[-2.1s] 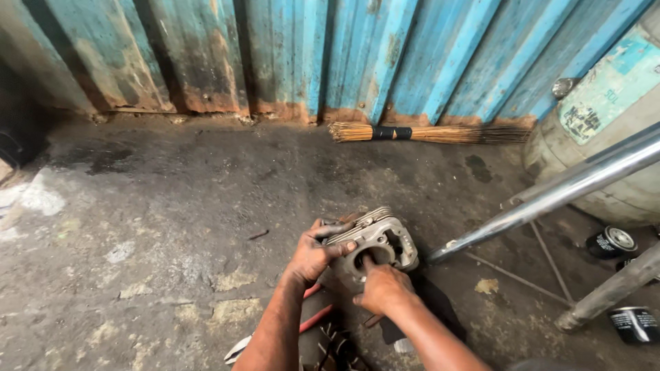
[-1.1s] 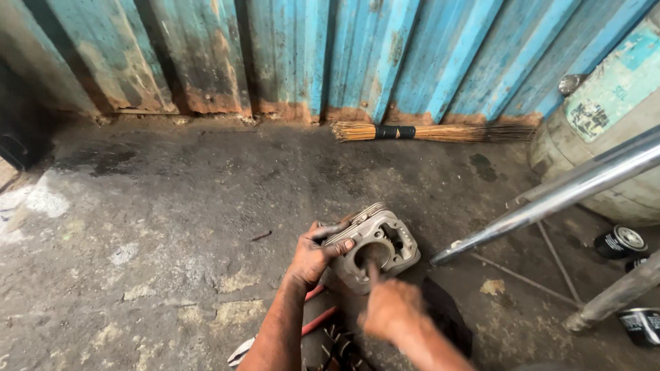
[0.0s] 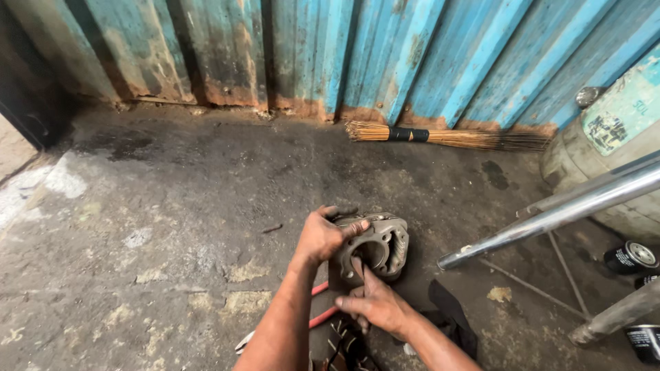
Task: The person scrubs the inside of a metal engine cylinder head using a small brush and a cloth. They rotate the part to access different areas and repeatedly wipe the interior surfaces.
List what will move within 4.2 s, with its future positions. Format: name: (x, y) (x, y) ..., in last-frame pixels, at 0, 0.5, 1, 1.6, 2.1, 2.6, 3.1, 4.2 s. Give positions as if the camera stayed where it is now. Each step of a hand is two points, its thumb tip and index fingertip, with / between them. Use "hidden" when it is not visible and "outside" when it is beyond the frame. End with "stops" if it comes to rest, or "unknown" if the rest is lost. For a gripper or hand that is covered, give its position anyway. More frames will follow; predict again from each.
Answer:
left hand: (365, 229)/(354, 214) (353, 226)/(349, 214) (354, 229)/(337, 217) (351, 228)/(331, 215) (355, 223)/(329, 210) (354, 232)/(347, 218) stops
right hand: (342, 303)/(360, 261) (372, 315)/(369, 256) (374, 306)/(366, 259) (351, 311)/(358, 271) (367, 325)/(372, 262) (377, 317)/(368, 262) (371, 313)/(361, 260) (383, 321)/(368, 264)

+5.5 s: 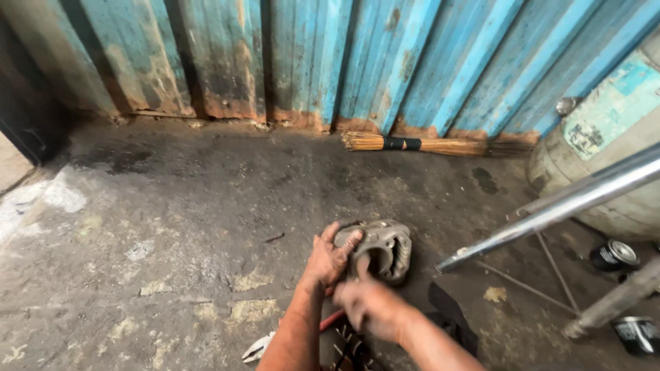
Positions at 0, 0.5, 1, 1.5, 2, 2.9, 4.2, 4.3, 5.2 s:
dark striped cloth: (353, 350) (353, 350) (353, 350) (353, 350) (353, 350) (353, 350) (429, 315) (406, 278) (424, 286)
small brown abrasive scrubbing piece: (364, 264) (367, 256) (362, 261) (359, 259) (366, 262) (381, 299) hidden hidden hidden
left hand: (357, 233)/(337, 221) (359, 230)/(344, 218) (359, 234)/(349, 222) (357, 235)/(350, 223) (359, 232)/(349, 219) (355, 229)/(344, 218) (356, 232)/(348, 220) stops
right hand: (334, 305)/(350, 265) (345, 299)/(350, 261) (349, 309)/(355, 264) (340, 306)/(334, 272) (386, 308)/(375, 261) (373, 366)/(383, 345) (415, 277)/(409, 281) (388, 274)/(394, 265) (410, 272)/(412, 276)

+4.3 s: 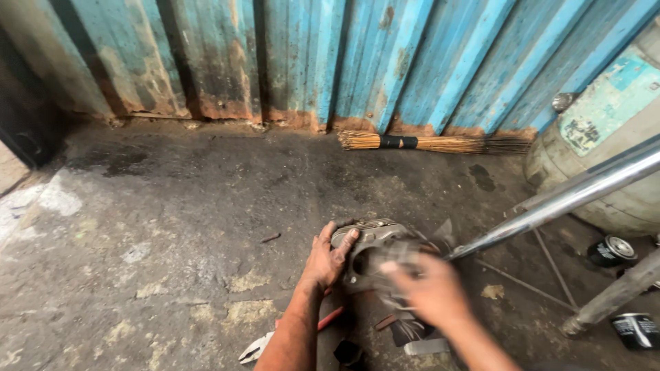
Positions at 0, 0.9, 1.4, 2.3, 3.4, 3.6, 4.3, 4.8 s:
metal engine cylinder head: (369, 255) (371, 252) (371, 250) (365, 251) (365, 242) (370, 247) (357, 255) (355, 255)
dark striped cloth: (406, 278) (425, 286) (367, 276) (449, 308) stops
small brown abrasive scrubbing piece: hidden hidden hidden hidden hidden (376, 296) (374, 260) (400, 264)
left hand: (358, 232)/(349, 221) (360, 233)/(351, 221) (359, 236)/(339, 224) (350, 240)/(334, 227) (351, 225)/(338, 207) (359, 227)/(352, 208) (356, 240)/(336, 219) (350, 235)/(330, 214)
right hand: (389, 274)/(396, 266) (412, 272)/(414, 276) (371, 283)/(382, 291) (390, 278)/(387, 254) (341, 345)/(338, 334) (379, 296)/(377, 293) (382, 273)/(377, 262) (399, 267)/(396, 259)

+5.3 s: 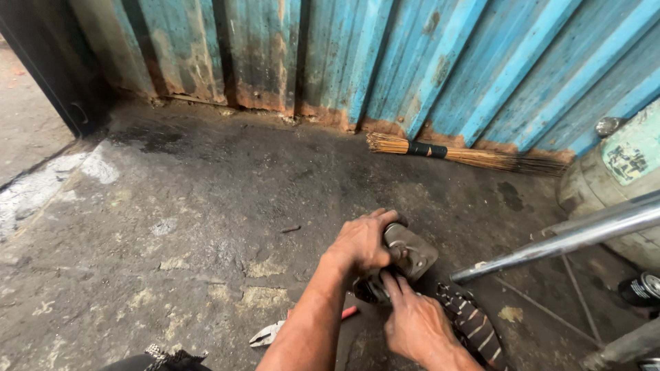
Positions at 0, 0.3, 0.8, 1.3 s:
left hand: (401, 256)/(397, 217) (398, 255)/(397, 222) (393, 253)/(393, 223) (396, 264)/(396, 232)
right hand: (396, 320)/(391, 270) (379, 319)/(388, 270) (380, 345)/(391, 278) (361, 325)/(375, 278)

